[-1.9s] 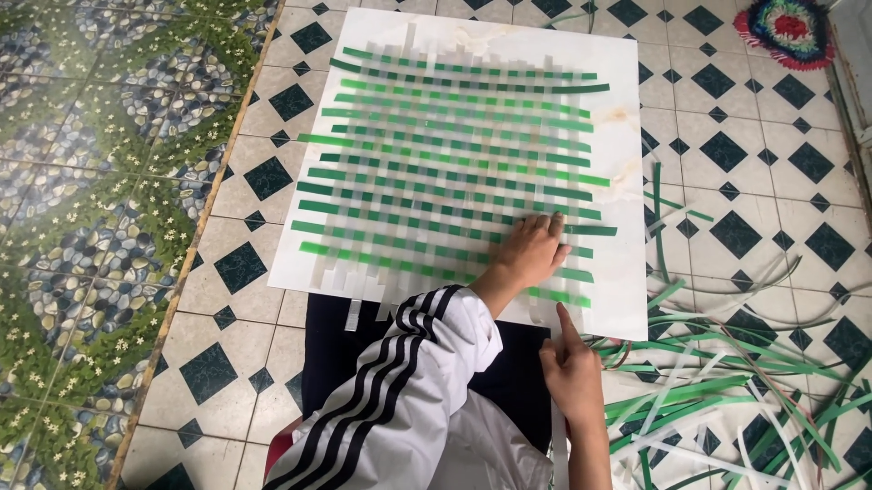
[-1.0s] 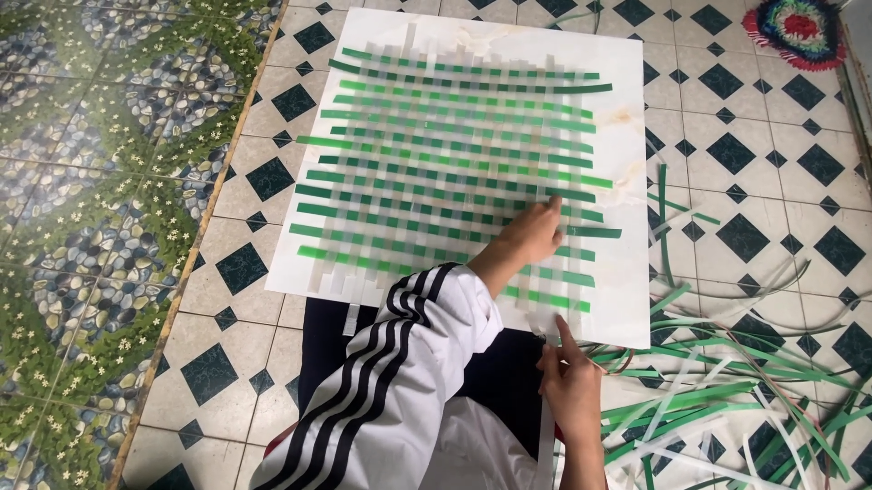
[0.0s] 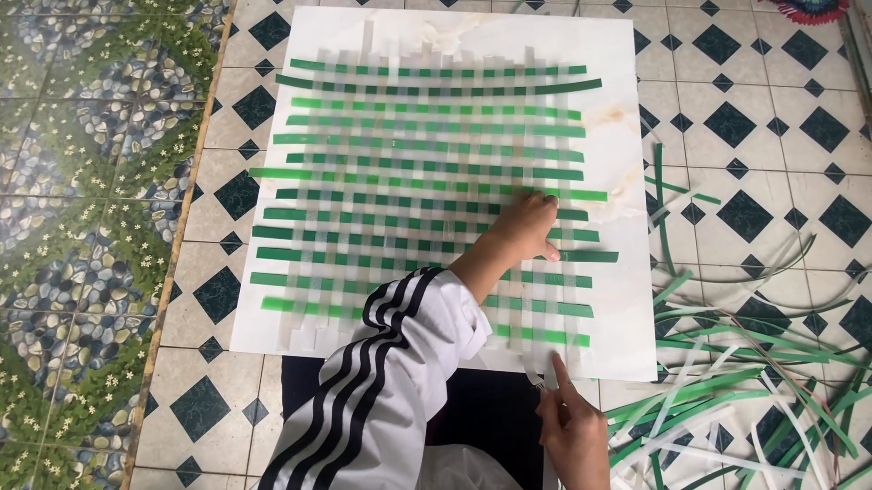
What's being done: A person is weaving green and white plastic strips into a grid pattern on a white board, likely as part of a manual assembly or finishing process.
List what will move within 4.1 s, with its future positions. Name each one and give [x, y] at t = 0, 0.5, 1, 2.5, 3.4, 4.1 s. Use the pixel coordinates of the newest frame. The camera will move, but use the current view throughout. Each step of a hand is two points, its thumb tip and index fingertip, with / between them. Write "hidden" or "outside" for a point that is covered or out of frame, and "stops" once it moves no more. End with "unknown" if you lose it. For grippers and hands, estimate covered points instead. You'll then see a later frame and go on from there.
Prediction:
left hand: [555, 263]/[548, 220] [552, 270]/[551, 212] [554, 263]/[549, 222] [551, 268]/[555, 216] [552, 266]/[550, 230] [553, 267]/[547, 194]

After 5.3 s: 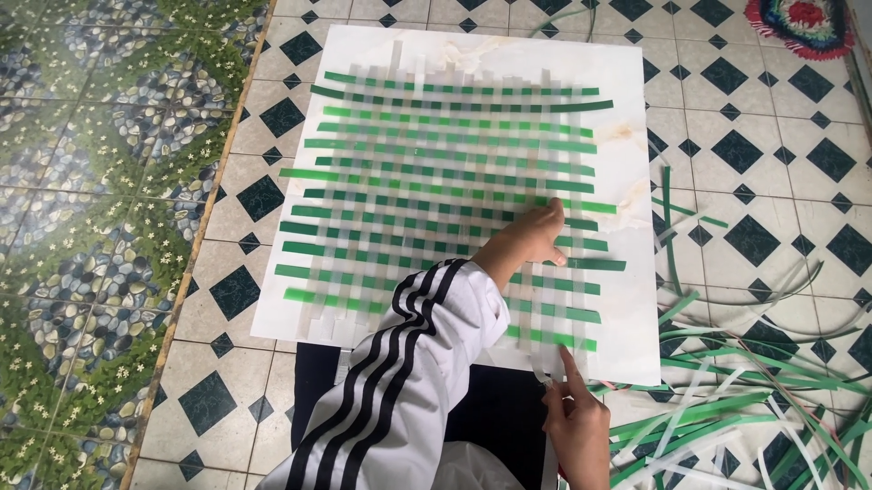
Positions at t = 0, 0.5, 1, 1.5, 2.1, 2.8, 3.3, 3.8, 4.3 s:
left hand: [563, 265]/[555, 204] [564, 263]/[557, 207] [563, 259]/[566, 219] [562, 254]/[569, 210] [579, 254]/[559, 220] [584, 258]/[561, 210] [585, 264]/[563, 214] [586, 262]/[564, 214] [574, 240]/[567, 212]
right hand: [554, 387]/[564, 348] [549, 389]/[561, 347] [546, 398]/[564, 361] [548, 390]/[559, 350] [549, 401]/[562, 353] [546, 403]/[563, 356] [546, 397]/[562, 354] [544, 399]/[565, 356] [549, 393]/[562, 354]

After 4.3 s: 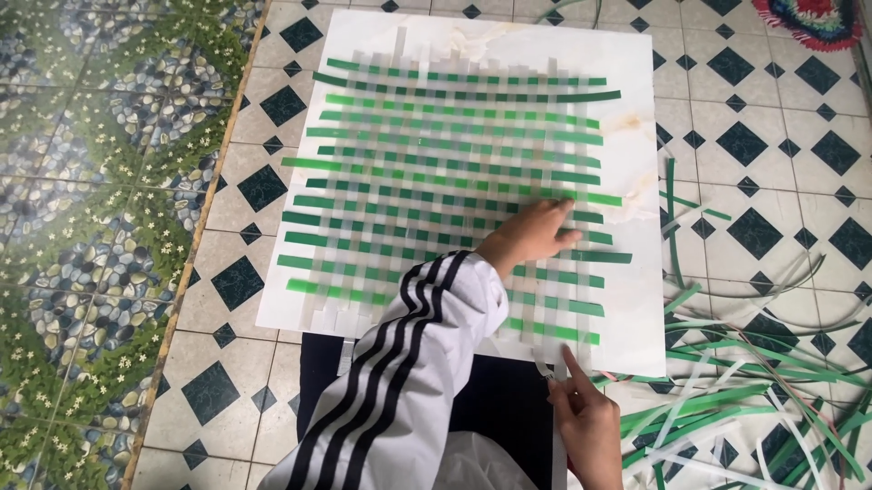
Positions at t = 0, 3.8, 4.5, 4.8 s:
translucent white plastic strip: [563, 333] [550, 306] [565, 307] [565, 308]
left hand: [580, 232]/[573, 204] [575, 222]/[572, 186] stops

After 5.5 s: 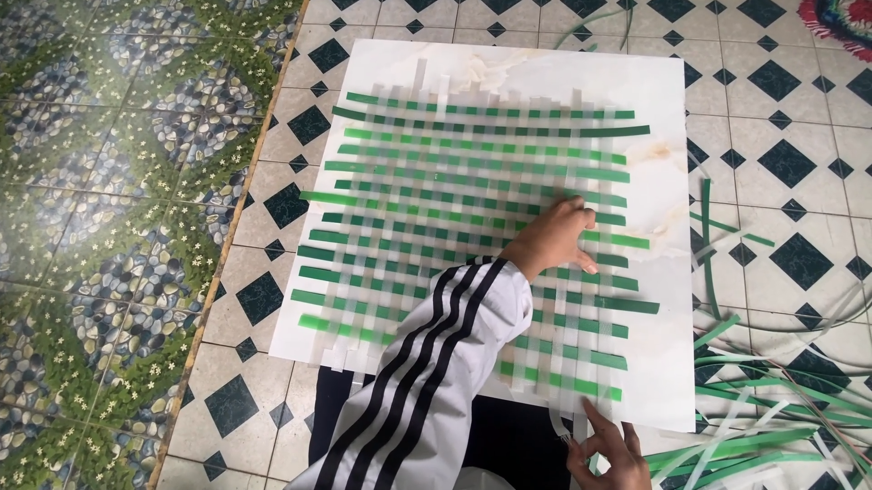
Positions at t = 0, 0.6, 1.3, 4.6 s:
left hand: [592, 276]/[589, 231] [593, 274]/[590, 221] [596, 277]/[588, 218] [591, 253]/[583, 203]
right hand: [572, 445]/[589, 400] [575, 447]/[589, 401] [574, 447]/[590, 401] [584, 437]/[591, 441]

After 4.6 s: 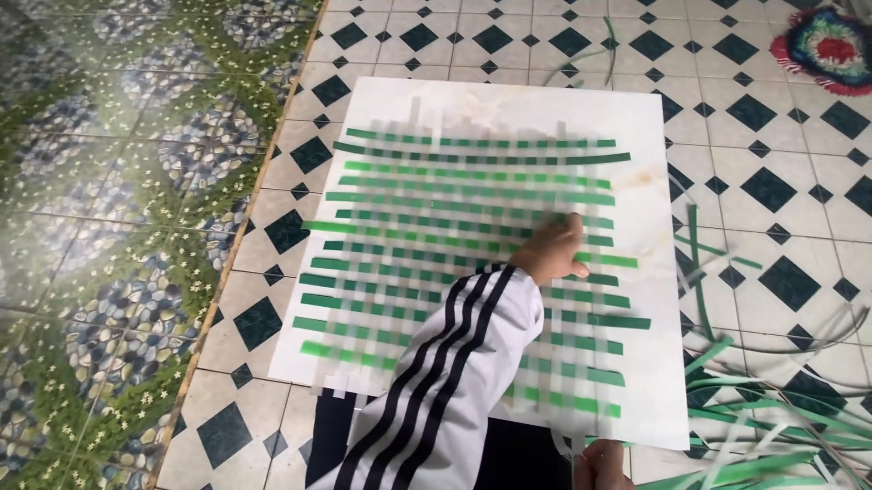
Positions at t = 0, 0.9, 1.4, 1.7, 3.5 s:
right hand: [583, 459]/[590, 464] [577, 452]/[589, 462] [580, 469]/[589, 457] [584, 463]/[587, 461] [589, 471]/[571, 476]

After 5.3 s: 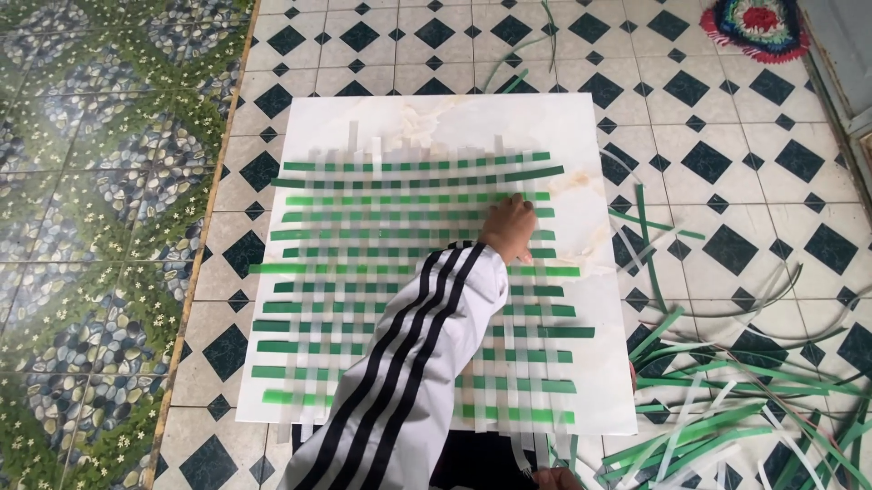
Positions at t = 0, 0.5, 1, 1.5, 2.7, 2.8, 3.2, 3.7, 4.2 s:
left hand: [530, 261]/[523, 217] [533, 264]/[522, 213] [535, 269]/[526, 206] [532, 265]/[522, 222] [532, 265]/[524, 236] [533, 266]/[523, 238] [532, 268]/[526, 219] [531, 258]/[525, 232] [533, 269]/[522, 211]

